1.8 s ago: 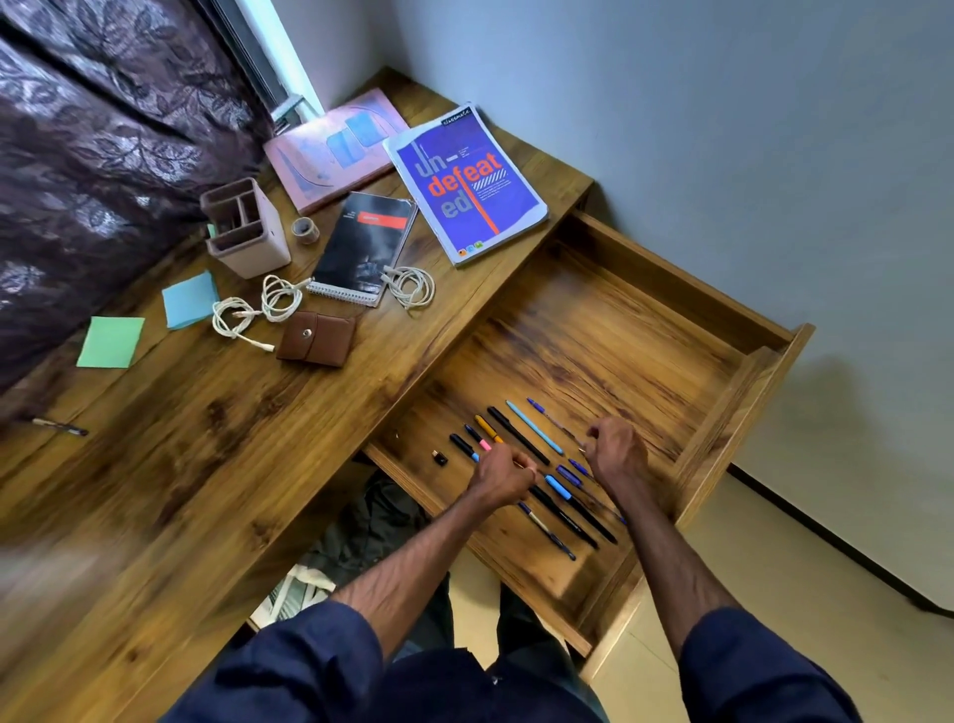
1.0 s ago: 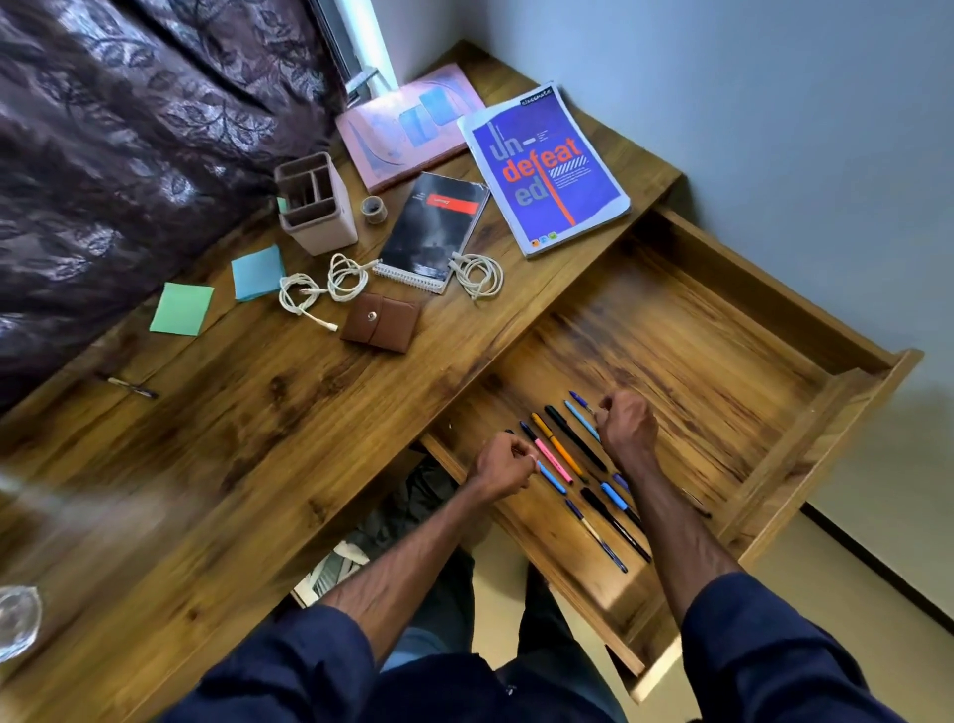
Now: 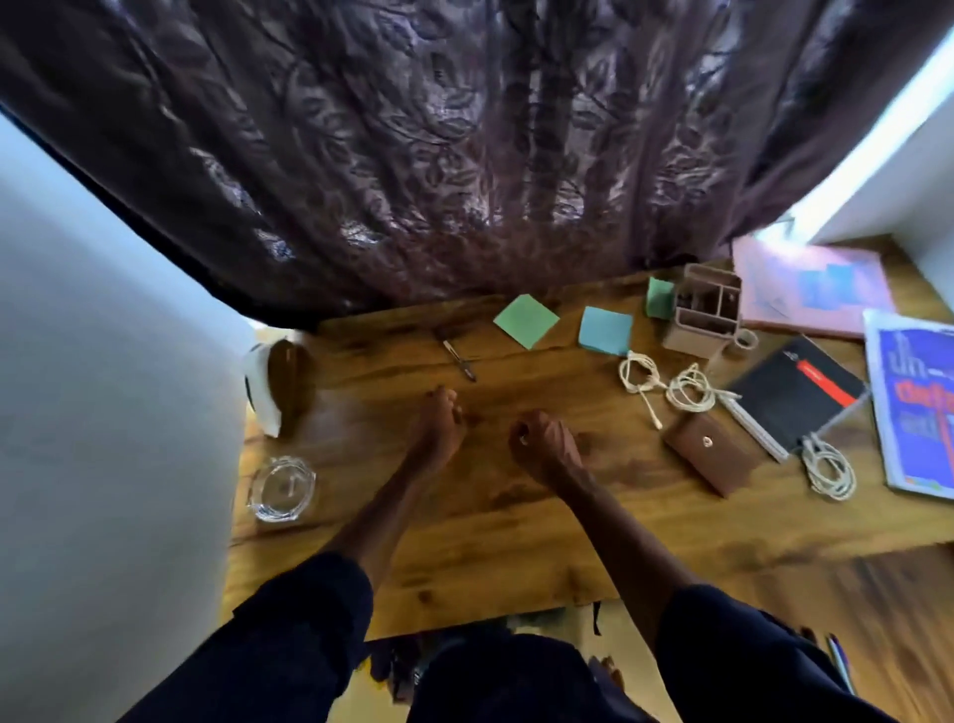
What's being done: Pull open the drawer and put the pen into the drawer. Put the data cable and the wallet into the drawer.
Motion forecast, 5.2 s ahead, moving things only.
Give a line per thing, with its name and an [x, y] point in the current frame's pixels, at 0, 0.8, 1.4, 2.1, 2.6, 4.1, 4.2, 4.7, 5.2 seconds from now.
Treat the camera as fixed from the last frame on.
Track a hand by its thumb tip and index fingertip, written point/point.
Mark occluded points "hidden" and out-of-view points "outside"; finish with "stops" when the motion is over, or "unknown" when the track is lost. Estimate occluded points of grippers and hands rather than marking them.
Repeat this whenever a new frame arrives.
blue-capped ballpoint pen with white barrel: [458, 359] [552, 429] [866, 555] outside outside outside stops
left hand: [458, 412]/[453, 398] [554, 444]/[547, 428] [865, 572]/[861, 552] [942, 696]/[947, 700] [890, 697]/[885, 697] [827, 663]/[825, 661] [823, 662]/[822, 658] [819, 655]/[818, 653] [767, 583]/[776, 588]
right hand: [516, 436]/[516, 441] [577, 446]/[580, 458] [875, 562]/[863, 555] outside outside unknown

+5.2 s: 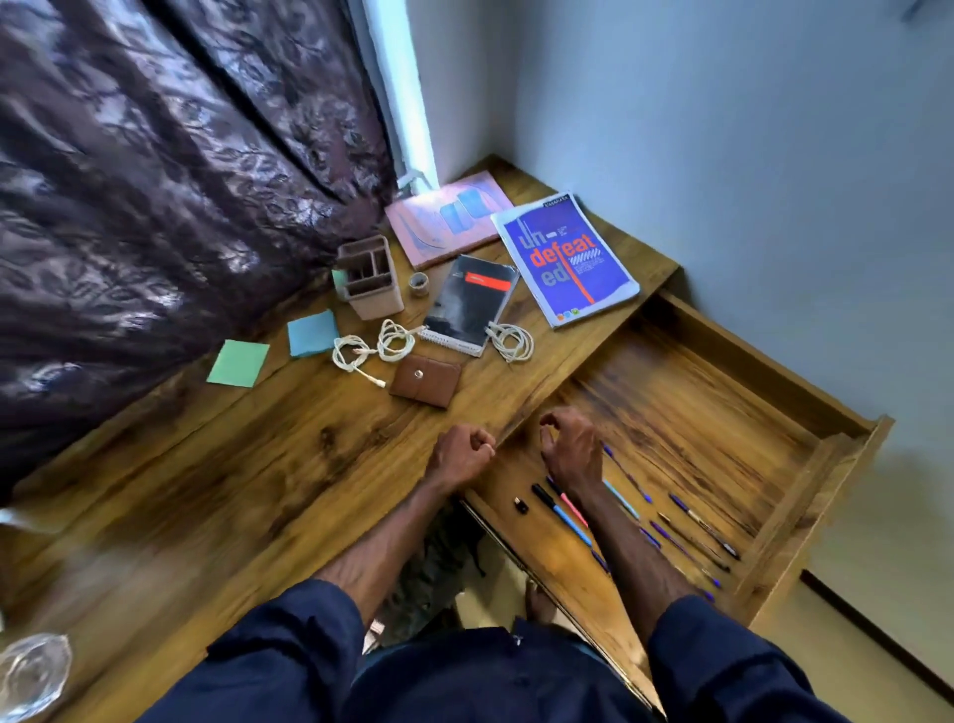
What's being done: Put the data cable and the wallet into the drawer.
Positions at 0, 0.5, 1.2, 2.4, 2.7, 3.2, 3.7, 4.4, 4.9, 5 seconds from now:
loosely coiled white cable: [352, 353] [352, 353] [352, 353] [390, 326] [486, 331] [592, 408] [582, 400] [589, 387] [595, 396] [595, 396]
small coiled white cable: [395, 341] [395, 341] [392, 340] [509, 370] [576, 373] [664, 412] [642, 374] [630, 358] stops
left hand: [491, 450]/[494, 451] [358, 439]/[360, 439] [343, 379]/[341, 378] [393, 344]/[388, 337] [498, 349]/[493, 347] [617, 411]/[604, 416] [607, 396]/[597, 398] [613, 382]/[609, 377] [501, 349]/[496, 354] [494, 347]/[490, 353]
right hand: [549, 432]/[543, 420] [427, 420]/[421, 417] [384, 347]/[391, 341] [488, 389]/[491, 389] [560, 392]/[567, 399] [664, 423]/[667, 421] [643, 384]/[643, 377] [624, 361]/[629, 349] [517, 329]/[534, 345] [507, 320]/[528, 344]

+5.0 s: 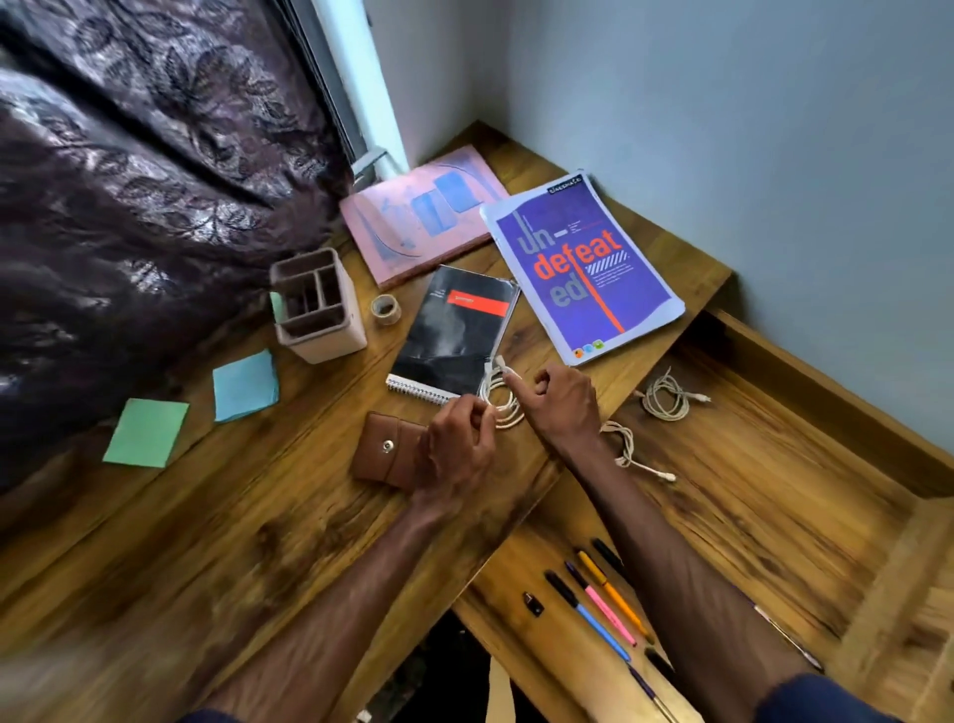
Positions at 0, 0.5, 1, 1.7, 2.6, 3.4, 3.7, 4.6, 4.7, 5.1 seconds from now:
thick coiled white cable: [502, 398] [523, 420] [697, 404] [742, 428] stops
brown leather wallet: [394, 452] [394, 452] [394, 452] [394, 452] [394, 452] [409, 447] [341, 421] [516, 420] [556, 439] [636, 494]
small tape roll: [386, 309] [386, 309] [386, 309] [386, 309] [386, 309] [386, 309] [386, 309] [608, 400] [665, 450] [692, 518]
left hand: [490, 408]/[486, 416] [491, 408]/[495, 415] [615, 412]/[615, 413] [651, 424]/[650, 421] [480, 446]/[482, 450] [405, 452]/[366, 433] [315, 404]/[325, 414] [507, 411]/[503, 408] [554, 430]/[543, 426] [642, 492]/[618, 486]
right hand: [507, 370]/[537, 399] [530, 408]/[542, 406] [719, 411]/[734, 409] [754, 447]/[758, 452] [557, 433]/[550, 447] [429, 421]/[424, 434] [386, 330]/[389, 316] [601, 407]/[610, 408] [660, 462]/[667, 460] [686, 534]/[699, 516]

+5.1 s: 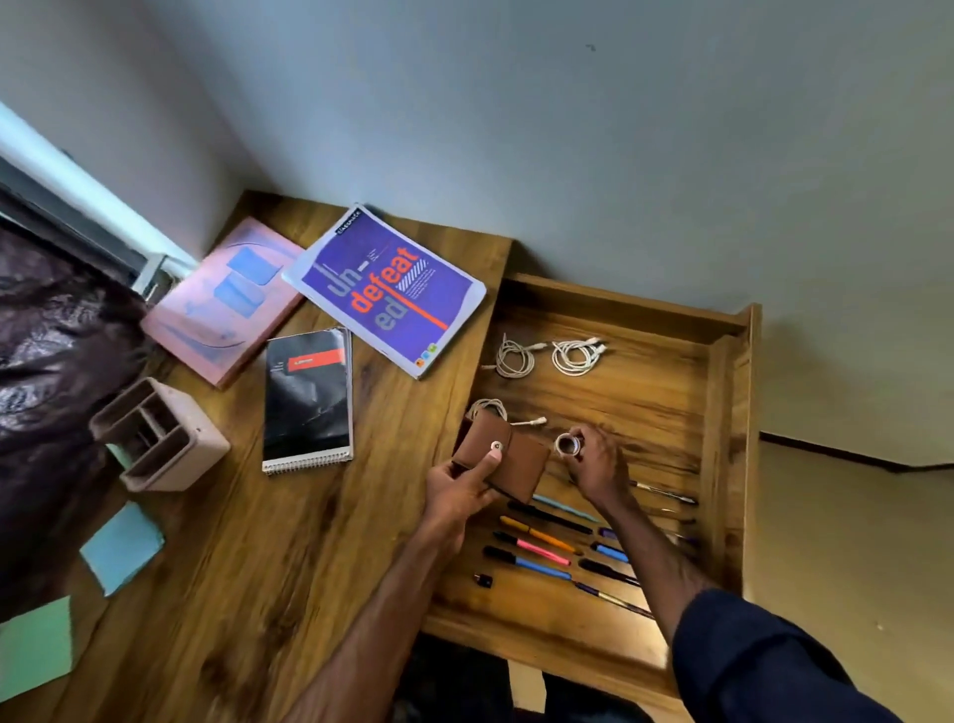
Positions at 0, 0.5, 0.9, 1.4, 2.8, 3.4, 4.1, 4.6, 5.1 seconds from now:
brown leather wallet: [502, 456] [545, 413] [562, 382] [586, 408] stops
pink desk organizer: [158, 435] [158, 435] [158, 435] [158, 435] [158, 435] [158, 435] [188, 459] [301, 445] [477, 424]
left hand: [500, 454]/[487, 457] [548, 418]/[530, 421] [556, 385]/[544, 394] [510, 418]/[505, 412] [284, 501]/[273, 506] [188, 566]/[177, 565] [165, 553]/[179, 561] [274, 493]/[280, 489] [455, 457]/[442, 450]
right hand: [567, 460]/[571, 441] [547, 439]/[557, 389] [559, 419]/[571, 358] [591, 443]/[602, 391] [326, 469]/[322, 447] [199, 512]/[178, 459] [219, 500]/[211, 498] [342, 487]/[328, 475] [519, 455]/[527, 436]

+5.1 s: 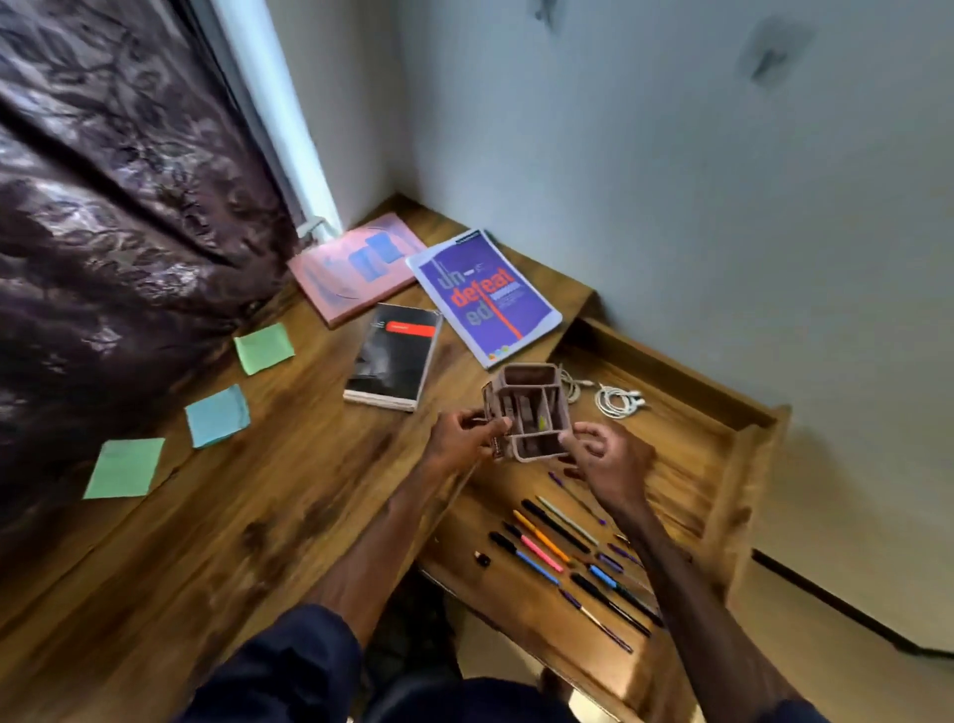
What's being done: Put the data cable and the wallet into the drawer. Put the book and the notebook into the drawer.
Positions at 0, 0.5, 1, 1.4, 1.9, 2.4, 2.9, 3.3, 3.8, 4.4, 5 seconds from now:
pink desk organizer: [529, 411] [679, 462] [703, 444] stops
wooden desk drawer: [611, 507] [611, 507] [611, 507] [611, 507] [611, 507] [611, 507] [611, 507] [611, 507] [622, 498] [566, 467] [514, 434]
left hand: [508, 425]/[496, 421] [640, 462]/[631, 463] [643, 449]/[641, 455] [628, 449]/[629, 449] [667, 498]/[670, 503] [715, 580]/[719, 581] [778, 630]/[778, 628] [781, 547]/[789, 549] [768, 573]/[745, 605] [655, 534]/[645, 563] [526, 469]/[529, 491]
right hand: [562, 436]/[570, 429] [714, 502]/[716, 496] [719, 467]/[725, 468] [709, 474]/[715, 477] [722, 502]/[732, 490] [794, 555]/[780, 552] [840, 575]/[828, 575] [824, 522]/[822, 528] [793, 529]/[770, 525] [689, 478]/[670, 482] [565, 404]/[565, 415]

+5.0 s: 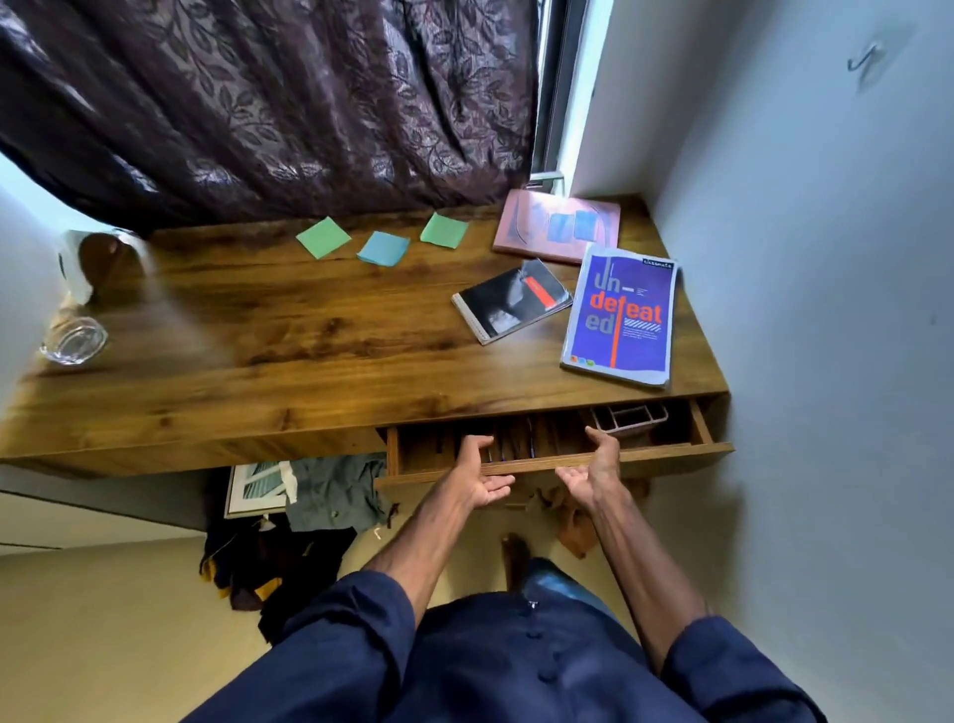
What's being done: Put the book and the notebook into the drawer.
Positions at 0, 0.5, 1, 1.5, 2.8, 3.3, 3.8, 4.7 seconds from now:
wooden desk drawer: [549, 444] [547, 431] [551, 430] [553, 419] stops
second wooden desk drawer: [209, 452] [209, 452] [209, 452] [209, 452] [209, 452] [209, 452] [193, 454] [190, 486]
left hand: [501, 441]/[495, 467] [485, 399]/[489, 397] [492, 402]/[493, 400] [438, 432]/[447, 430] [140, 615]/[152, 604] [122, 493]/[143, 504] [152, 462]/[202, 462] [173, 547]/[180, 537]
right hand: [578, 430]/[582, 449] [586, 376]/[571, 412] [585, 368]/[572, 409] [565, 414]/[545, 423] [219, 568]/[213, 565] [217, 491]/[219, 494] [277, 449]/[277, 462] [234, 521]/[233, 531]

